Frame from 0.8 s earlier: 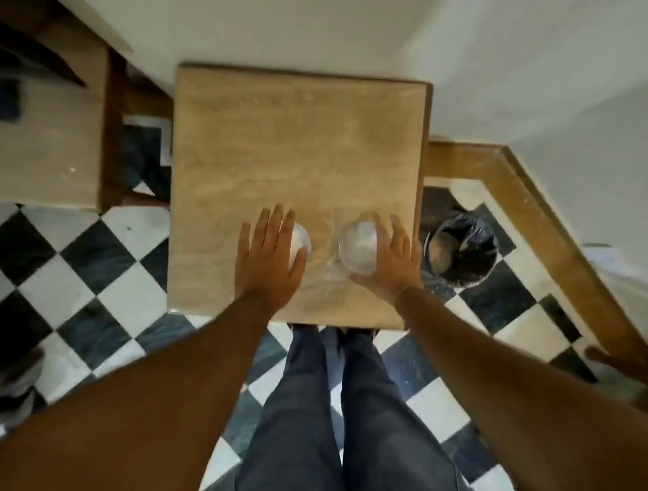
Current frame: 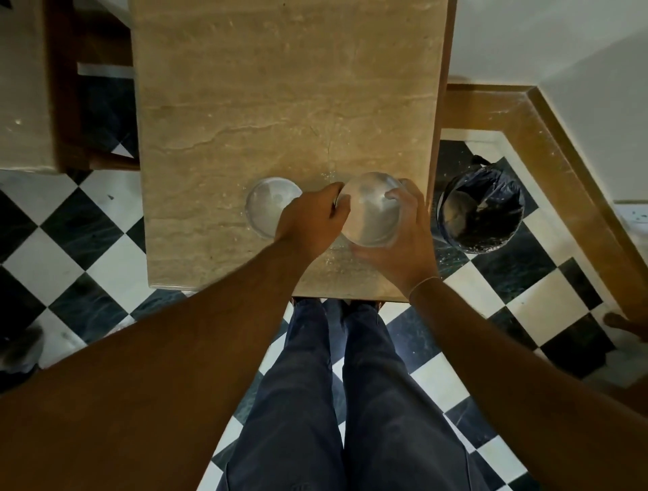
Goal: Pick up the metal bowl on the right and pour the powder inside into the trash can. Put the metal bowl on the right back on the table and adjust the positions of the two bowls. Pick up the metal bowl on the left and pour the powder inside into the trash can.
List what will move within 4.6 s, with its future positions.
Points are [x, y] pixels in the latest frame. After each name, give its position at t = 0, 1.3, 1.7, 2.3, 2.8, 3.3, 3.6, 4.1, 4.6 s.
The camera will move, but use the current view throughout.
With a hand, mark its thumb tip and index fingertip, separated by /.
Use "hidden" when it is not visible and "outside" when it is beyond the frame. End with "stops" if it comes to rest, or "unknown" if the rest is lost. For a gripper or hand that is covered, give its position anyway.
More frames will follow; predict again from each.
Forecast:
round metal bowl: [373, 210] [539, 188] [505, 200] [453, 200] [373, 204] stops
round metal bowl: [273, 207] [273, 207] [273, 207] [273, 207] [280, 207] [291, 212] [315, 204] [433, 229] [506, 204]
left hand: [345, 191]/[342, 193] [341, 221]/[326, 189] [330, 214]/[311, 183] [316, 225]/[258, 181] [311, 229]/[260, 173] [318, 234]/[276, 168] [343, 233]/[298, 156] [445, 276]/[422, 172] [305, 215]/[275, 181]
right hand: [344, 244]/[386, 192] [507, 185]/[566, 176] [480, 187]/[539, 178] [497, 175]/[448, 181] [390, 178]/[388, 193] [383, 184]/[387, 192] [396, 189]/[404, 194] [463, 194]/[414, 198] [469, 199]/[523, 178]

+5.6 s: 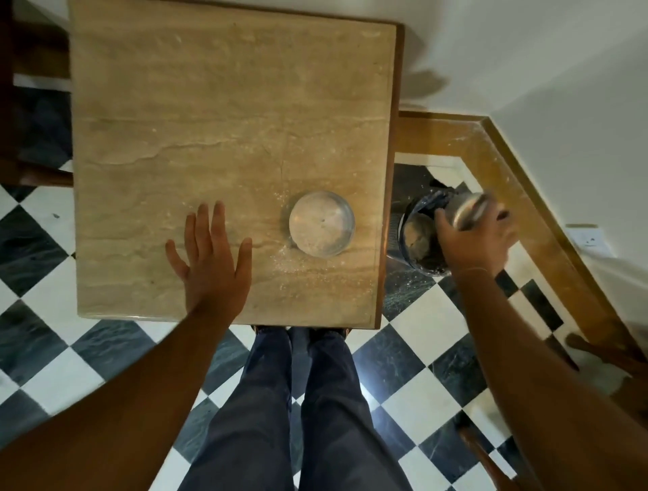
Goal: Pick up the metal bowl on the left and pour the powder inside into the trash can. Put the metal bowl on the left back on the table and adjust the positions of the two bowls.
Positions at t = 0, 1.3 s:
round metal bowl: [468, 212] [243, 223]
left hand: [244, 237]/[213, 202] [274, 255]/[223, 194]
right hand: [431, 214]/[482, 195] [358, 196]/[360, 196]

